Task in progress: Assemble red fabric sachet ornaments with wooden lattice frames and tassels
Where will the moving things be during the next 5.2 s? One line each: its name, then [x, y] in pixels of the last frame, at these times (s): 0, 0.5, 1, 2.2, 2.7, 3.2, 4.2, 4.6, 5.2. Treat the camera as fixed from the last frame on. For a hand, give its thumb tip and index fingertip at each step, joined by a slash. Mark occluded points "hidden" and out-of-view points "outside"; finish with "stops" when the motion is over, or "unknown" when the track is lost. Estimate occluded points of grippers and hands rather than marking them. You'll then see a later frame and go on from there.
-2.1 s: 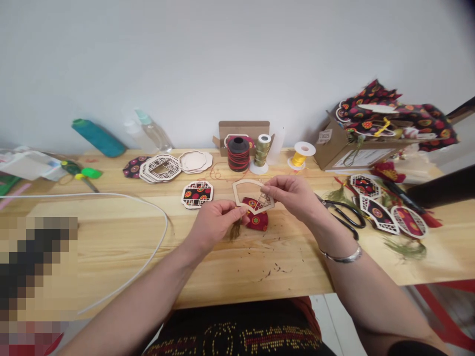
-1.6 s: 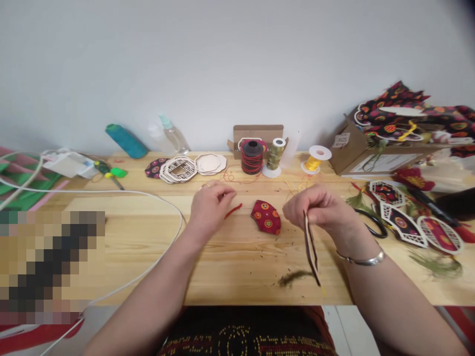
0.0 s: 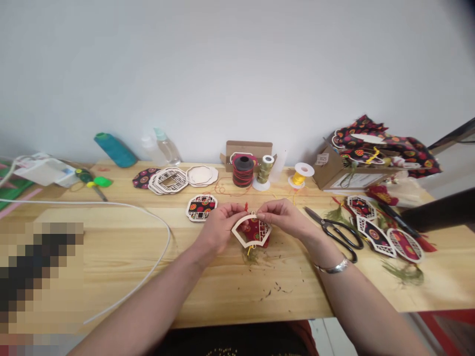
fan-shaped wooden lattice frame with green tassel: [252, 231] [252, 230] [253, 226] stops
short red cord loop: [246, 208] [244, 205] [249, 210] [269, 224] [253, 214] [251, 211] [261, 226] stops
left hand: [253, 212]/[247, 211] [251, 211]/[249, 208] [254, 214]/[254, 211] [251, 213]/[252, 211] [257, 217]/[257, 216] [252, 212]/[252, 212] [250, 210]/[248, 205] [251, 210]/[246, 204] [251, 211]/[245, 209]
right hand: [256, 216]/[257, 222] [256, 217]/[258, 222] [254, 209]/[255, 207] [261, 207]/[263, 211] [253, 211]/[255, 217] [250, 218]/[247, 218] [255, 213]/[261, 220] stops

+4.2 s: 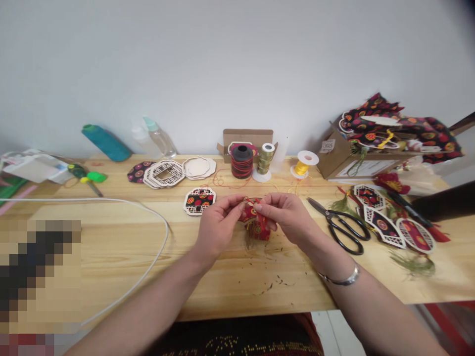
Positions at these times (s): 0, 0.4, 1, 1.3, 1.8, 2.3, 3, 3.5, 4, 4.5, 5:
fan-shaped wooden lattice frame with green tassel: [252, 215] [252, 215] [251, 216] [250, 216] [251, 217] [249, 217] [249, 216] [246, 220] [254, 219] [254, 225] [259, 227]
short red cord loop: [260, 220] [259, 219] [257, 220] [256, 220] [256, 220] [255, 218] [254, 213] [252, 211] [252, 207] [254, 211] [261, 210]
left hand: [249, 203]/[247, 198] [249, 203]/[245, 197] [249, 203]/[244, 202] [249, 203]/[243, 203] [249, 204]/[244, 204] [241, 201]/[243, 196] [246, 204]/[250, 200] [249, 207]/[249, 209] [246, 204]/[245, 209] [251, 211]/[252, 212] [258, 217]/[263, 213]
right hand: [253, 206]/[260, 213] [251, 207]/[259, 214] [251, 207]/[259, 214] [251, 208]/[259, 214] [250, 209]/[258, 217] [250, 208]/[256, 216] [251, 208]/[257, 214] [251, 210]/[257, 216] [259, 203]/[257, 207] [251, 216]/[254, 221] [257, 205]/[259, 209]

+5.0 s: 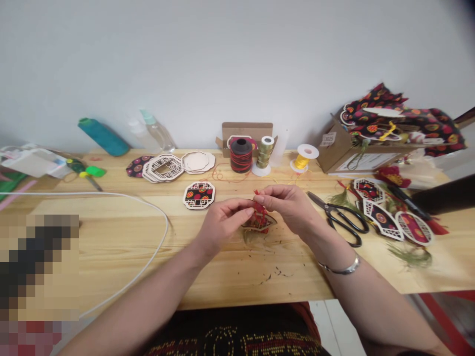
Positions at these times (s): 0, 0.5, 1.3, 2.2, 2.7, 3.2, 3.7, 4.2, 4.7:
fan-shaped wooden lattice frame with green tassel: [258, 220] [257, 225] [259, 216] [250, 205] [243, 201] [244, 202] [245, 203] [248, 206] [252, 206]
short red cord loop: [259, 203] [260, 199] [262, 195] [262, 192] [254, 196] [254, 198] [253, 201] stops
left hand: [256, 210]/[261, 206] [260, 210]/[262, 209] [255, 210]/[258, 203] [251, 206]/[258, 200] [247, 206]/[253, 196] [247, 207]/[255, 193] [249, 209]/[258, 191] [250, 209]/[256, 206] [243, 199]/[245, 204]
right hand: [255, 198]/[258, 202] [257, 194]/[262, 197] [263, 189]/[265, 192] [265, 185]/[266, 194] [254, 197]/[257, 202] [255, 199]/[254, 201] [258, 201]/[258, 211] [257, 205]/[255, 213] [255, 207]/[248, 204]

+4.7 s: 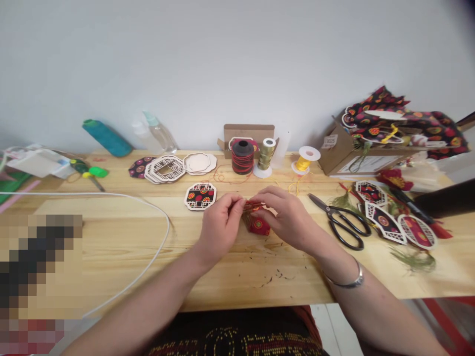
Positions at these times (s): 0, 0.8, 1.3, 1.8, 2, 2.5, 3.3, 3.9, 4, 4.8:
fan-shaped wooden lattice frame with green tassel: [254, 208] [256, 208] [255, 211] [253, 213] [252, 212] [255, 207] [251, 199] [245, 203] stops
short red cord loop: [251, 204] [250, 203] [250, 204] [250, 205] [249, 204] [250, 203] [248, 203] [242, 212] [244, 209] [247, 210]
left hand: [244, 201]/[246, 206] [247, 201]/[250, 206] [249, 202]/[253, 204] [249, 202]/[254, 205] [249, 202]/[254, 205] [243, 200]/[243, 191] [244, 197]/[249, 201] [239, 216]/[259, 215] [239, 218]/[259, 219] [248, 217]/[256, 219]
right hand: [257, 208]/[249, 206] [254, 206]/[250, 205] [252, 209]/[252, 206] [254, 208]/[252, 207] [254, 206]/[253, 208] [257, 201]/[257, 204] [263, 206]/[256, 208] [258, 223]/[248, 220] stops

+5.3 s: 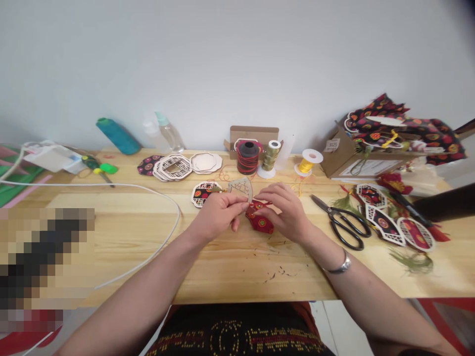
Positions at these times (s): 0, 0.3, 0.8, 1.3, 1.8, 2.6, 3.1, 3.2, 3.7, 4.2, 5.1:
fan-shaped wooden lattice frame with green tassel: [240, 193] [240, 191] [244, 193] [245, 193] [261, 175] [248, 206] [247, 205] stops
short red cord loop: [255, 204] [257, 203] [264, 208] [266, 207] [271, 186] [262, 209] [262, 210] [262, 208] [260, 203] [260, 203] [257, 206]
left hand: [248, 205]/[252, 210] [249, 203]/[251, 207] [251, 207]/[253, 208] [249, 204]/[253, 202] [243, 196]/[244, 212] [261, 210]/[259, 207] [263, 212]/[256, 208] [263, 211]/[256, 207] [259, 208]/[253, 206] [259, 207]/[253, 206] [256, 205]/[254, 205]
right hand: [257, 208]/[254, 201] [257, 205]/[253, 202] [255, 208]/[254, 209] [257, 206]/[256, 210] [272, 187]/[274, 194] [262, 210]/[261, 215] [260, 211]/[259, 215] [259, 210]/[259, 214] [262, 206]/[263, 212] [260, 208]/[261, 203] [262, 209]/[257, 209]

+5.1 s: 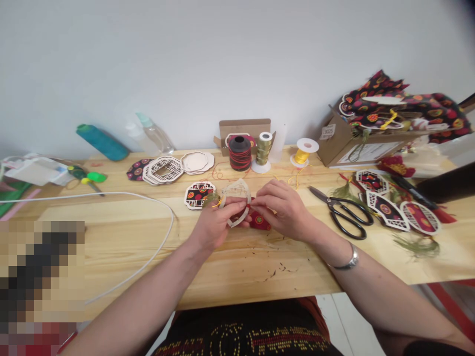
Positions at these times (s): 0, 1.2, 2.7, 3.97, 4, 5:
fan-shaped wooden lattice frame with green tassel: [237, 202] [229, 199] stops
short red cord loop: [251, 204] [245, 203] [241, 198] stops
translucent white glue bottle: [279, 143] [279, 143] hidden [334, 178] [332, 176] [300, 193]
left hand: [249, 203]/[248, 203] [248, 199]/[242, 200] [239, 197]/[236, 195] [243, 197]/[240, 197] stops
right hand: [256, 206]/[251, 207] [285, 164]/[286, 177] unknown

